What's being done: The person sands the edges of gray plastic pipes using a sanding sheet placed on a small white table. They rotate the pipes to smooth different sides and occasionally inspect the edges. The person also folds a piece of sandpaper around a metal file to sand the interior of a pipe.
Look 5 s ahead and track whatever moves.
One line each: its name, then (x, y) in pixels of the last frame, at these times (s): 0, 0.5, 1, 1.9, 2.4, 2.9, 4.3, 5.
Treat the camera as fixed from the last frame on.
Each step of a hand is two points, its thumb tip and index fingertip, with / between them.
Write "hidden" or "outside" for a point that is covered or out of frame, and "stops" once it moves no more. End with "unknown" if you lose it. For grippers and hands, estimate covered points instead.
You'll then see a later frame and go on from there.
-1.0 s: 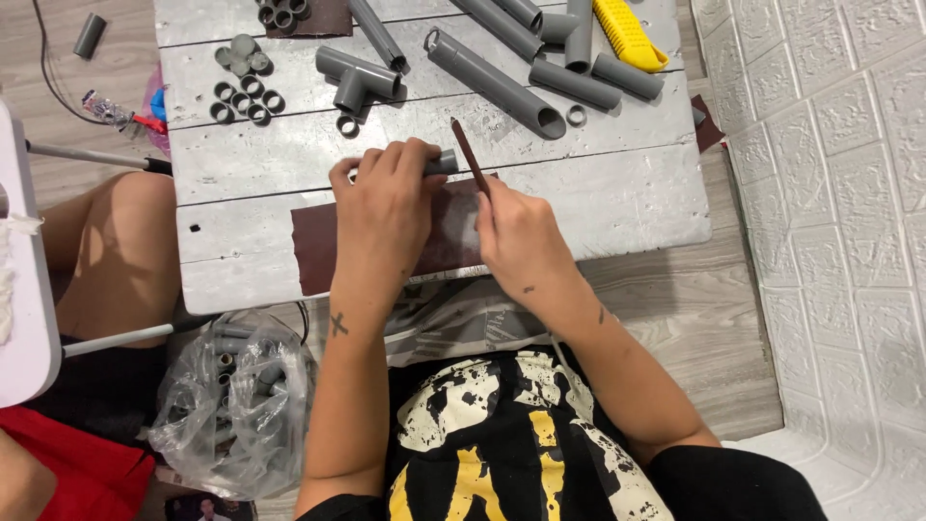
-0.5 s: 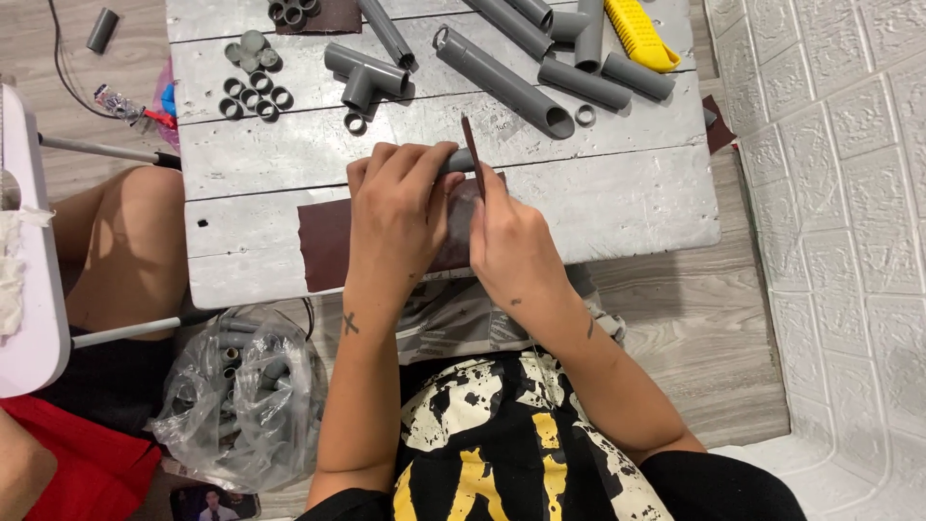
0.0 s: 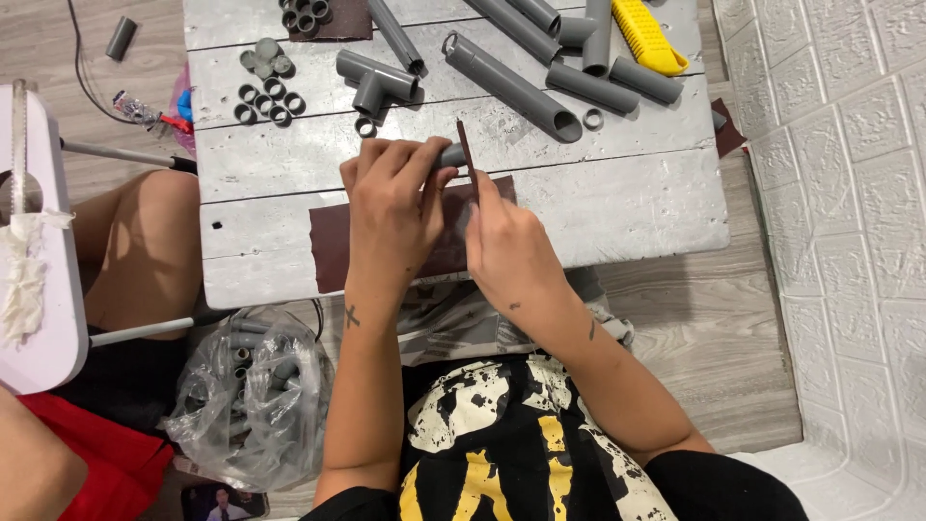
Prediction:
short gray plastic pipe: (427, 159) (426, 167) (424, 173) (407, 155) (430, 289) (426, 202) (481, 160) (465, 182)
metal file wrapped in brown sandpaper: (469, 164) (463, 156) (462, 156) (480, 215) (592, 196) (575, 202) (513, 144) (500, 183)
left hand: (456, 166)/(450, 142) (460, 173)/(453, 150) (460, 176)/(458, 150) (433, 157)/(426, 129) (446, 310)/(449, 270) (447, 214)/(435, 176) (503, 155)/(496, 137) (486, 188)/(478, 170)
right hand: (478, 204)/(470, 170) (476, 196)/(468, 159) (476, 201)/(466, 157) (494, 242)/(479, 189) (588, 236)/(590, 184) (582, 240)/(585, 187) (535, 185)/(524, 131) (501, 218)/(499, 172)

